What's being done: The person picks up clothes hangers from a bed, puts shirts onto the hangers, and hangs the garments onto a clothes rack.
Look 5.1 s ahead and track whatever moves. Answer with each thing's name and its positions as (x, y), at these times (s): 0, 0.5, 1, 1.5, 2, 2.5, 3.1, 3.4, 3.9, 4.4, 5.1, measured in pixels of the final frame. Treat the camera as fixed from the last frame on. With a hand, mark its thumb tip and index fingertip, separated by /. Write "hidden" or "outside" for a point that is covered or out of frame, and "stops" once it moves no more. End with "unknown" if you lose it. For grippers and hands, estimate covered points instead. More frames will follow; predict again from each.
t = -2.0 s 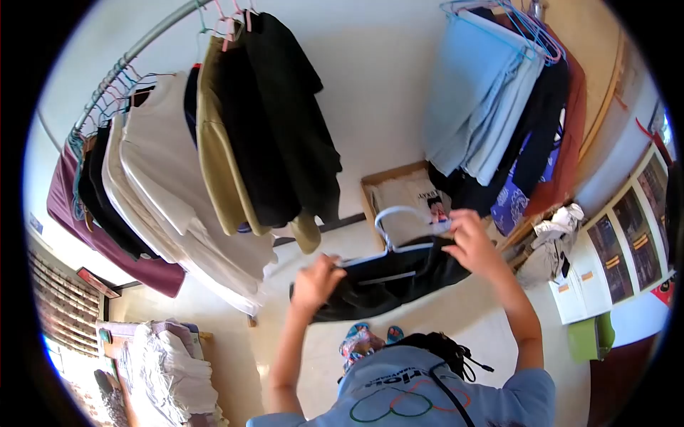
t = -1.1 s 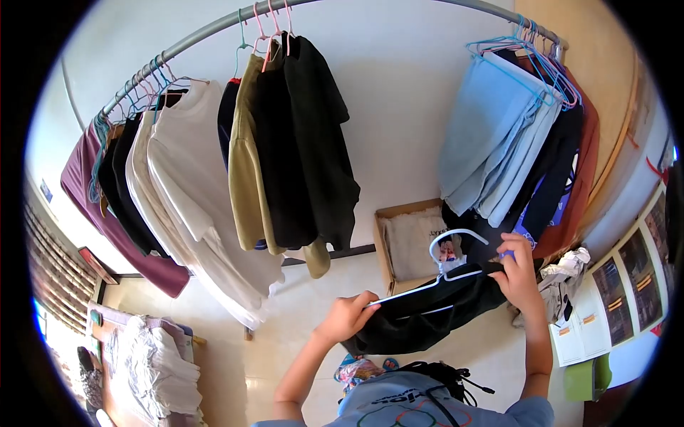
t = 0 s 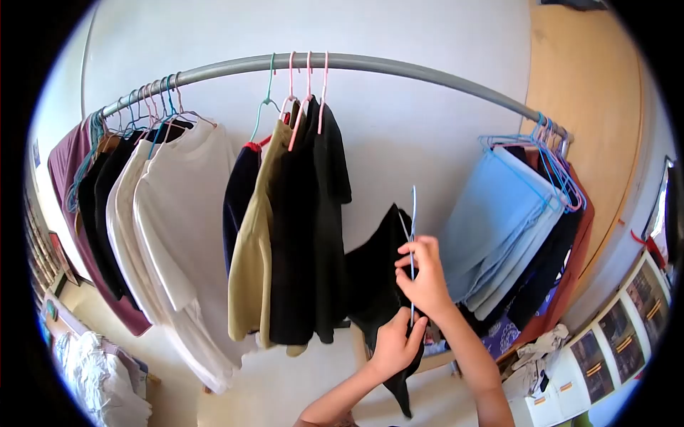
black shirt: (379, 283) (319, 139) (324, 162) (374, 262) hidden hidden hidden hidden hidden hidden hidden
light blue hanger: (413, 251) (326, 101) (334, 101) hidden hidden hidden hidden hidden hidden hidden hidden
left hand: (423, 318)/(416, 322) (345, 152)/(344, 154) (334, 197)/(319, 171) (345, 342)/(332, 322) outside (157, 423)/(156, 418) (86, 338)/(87, 339) (65, 306)/(66, 306) (55, 298)/(56, 300) (47, 302)/(47, 305) (51, 309)/(52, 312)
right hand: (401, 268)/(405, 249) (325, 101)/(323, 96) (332, 110)/(331, 109) (384, 97)/(385, 95) (160, 401)/(148, 384) (141, 398)/(139, 389) (74, 314)/(73, 312) (55, 284)/(53, 282) (59, 266)/(60, 268) (54, 304)/(56, 308) (61, 339)/(60, 338)

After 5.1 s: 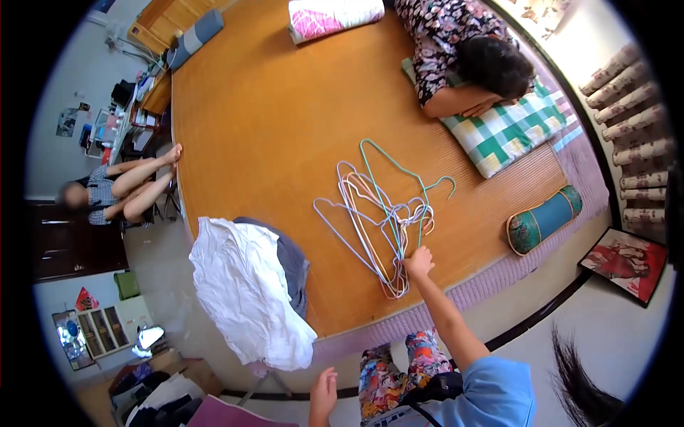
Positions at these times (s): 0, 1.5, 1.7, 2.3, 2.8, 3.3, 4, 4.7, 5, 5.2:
green hanger: (404, 190) (387, 240) (335, 235) (179, 329) (185, 323) (440, 195) (310, 350) outside outside outside
lavender hanger: (361, 237) (361, 237) (331, 212) (409, 316) (402, 288) (380, 260) (360, 221) stops
left hand: (333, 377)/(331, 369) (320, 425)/(311, 417) outside/(307, 421) (349, 423)/(356, 392) outside/(393, 402) (388, 411)/(378, 386) (399, 417)/(395, 360) outside outside outside
right hand: (401, 261)/(420, 250) (436, 321)/(461, 299) (433, 369)/(473, 355) outside outside (485, 341)/(535, 322) (438, 407)/(441, 384) outside outside outside

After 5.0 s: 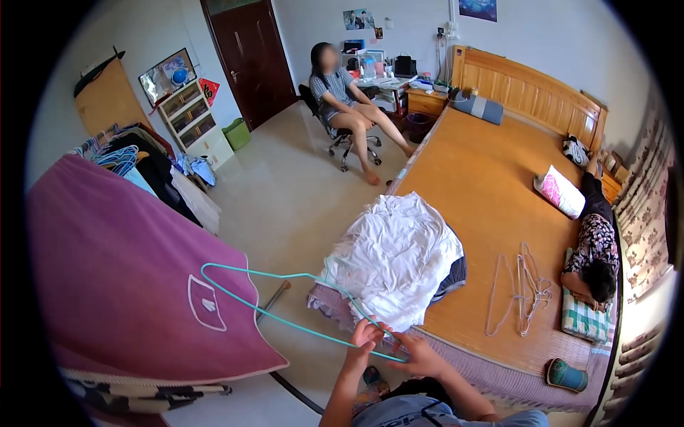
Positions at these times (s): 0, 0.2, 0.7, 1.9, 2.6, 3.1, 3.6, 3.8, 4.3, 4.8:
green hanger: (310, 299) (270, 279) (295, 218) (315, 163) (333, 231) (366, 243) (355, 240) (365, 246) (372, 234) (384, 243)
left hand: (371, 346)/(374, 318) (344, 331)/(334, 306) (276, 260)/(254, 238) (329, 147)/(324, 138) (329, 214)/(344, 204) (340, 229)/(353, 229) (373, 225)/(381, 224) (375, 227)/(381, 226) (361, 227)/(367, 225) (366, 227)/(365, 227)
right hand: (390, 368)/(391, 336) (359, 355)/(367, 320) (394, 215)/(370, 207) (292, 186)/(303, 195) (312, 234)/(313, 254) (345, 248)/(339, 267) (337, 235)/(324, 253) (349, 236)/(337, 253) (350, 226)/(340, 246) (368, 234)/(358, 252)

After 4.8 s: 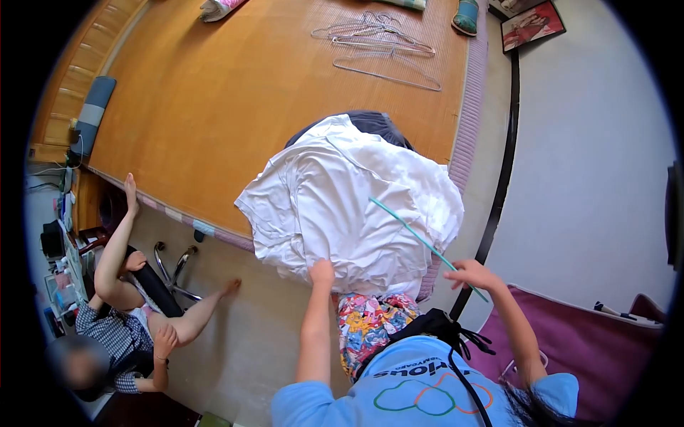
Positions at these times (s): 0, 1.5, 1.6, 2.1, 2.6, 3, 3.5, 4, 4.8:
green hanger: (425, 243) (396, 255) (387, 259) (380, 288) (367, 353) outside outside outside outside
white shirt: (342, 211) (328, 211) (310, 216) (309, 253) (255, 312) (254, 364) (269, 404) outside outside
left hand: (331, 268)/(329, 269) (306, 190)/(304, 184) (309, 211)/(307, 206) (314, 308)/(310, 306) (369, 426)/outside outside outside outside outside
right hand: (444, 274)/(451, 276) (428, 314)/(418, 302) (425, 316)/(416, 301) (419, 321)/(409, 300) (385, 377)/(361, 356) (402, 408)/(378, 389) (395, 419)/(373, 400) outside outside

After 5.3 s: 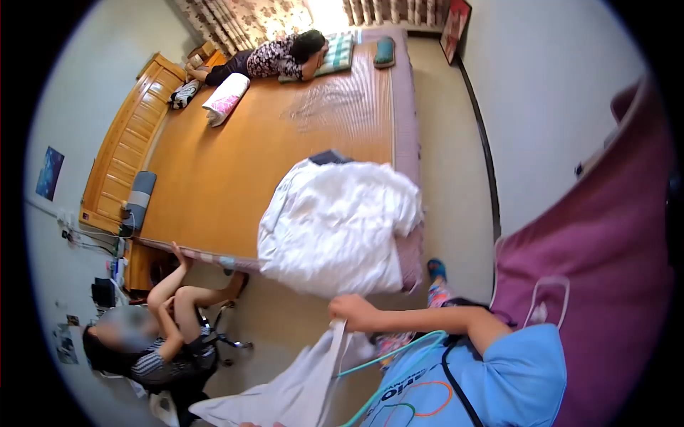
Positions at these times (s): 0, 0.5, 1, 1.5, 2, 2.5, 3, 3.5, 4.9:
green hanger: (358, 400) (472, 156) (479, 59) (479, 13) outside outside outside outside outside
white shirt: (294, 390) (494, 148) (498, 58) (482, 11) outside outside outside outside outside
left hand: outside/(280, 424) (475, 152)/(462, 154) (479, 57)/(474, 63) (480, 9)/(476, 9) outside outside outside outside outside
right hand: (338, 324)/(336, 316) (507, 128)/(502, 120) (509, 45)/(502, 39) (489, 2)/outside outside outside outside outside outside

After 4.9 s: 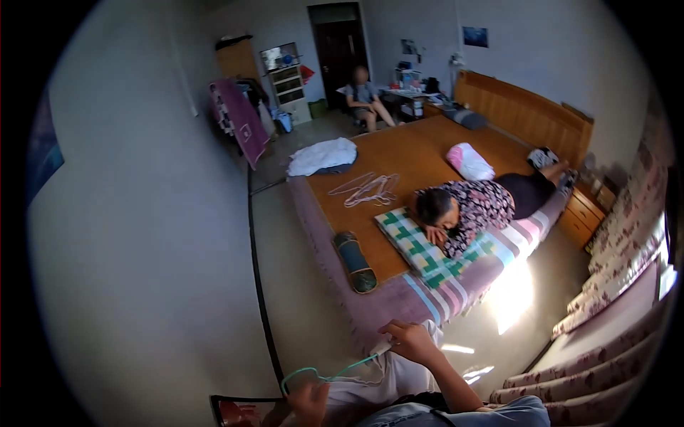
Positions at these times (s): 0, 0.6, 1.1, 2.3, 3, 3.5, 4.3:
green hanger: (333, 379) (246, 260) (231, 192) (259, 121) (264, 103) (275, 93) (285, 90)
white shirt: (379, 384) (269, 271) (239, 197) (253, 126) (260, 107) (273, 97) (283, 93)
left hand: (324, 384)/(315, 392) (226, 281)/(221, 287) (215, 210)/(212, 204) (249, 127)/(248, 125) (257, 108)/(255, 107) (268, 98)/(266, 98) (279, 93)/(278, 93)
right hand: (391, 344)/(385, 332) (291, 240)/(288, 230) (260, 178)/(259, 172) (266, 119)/(268, 118) (269, 102)/(270, 101) (280, 92)/(281, 92) (289, 89)/(290, 89)

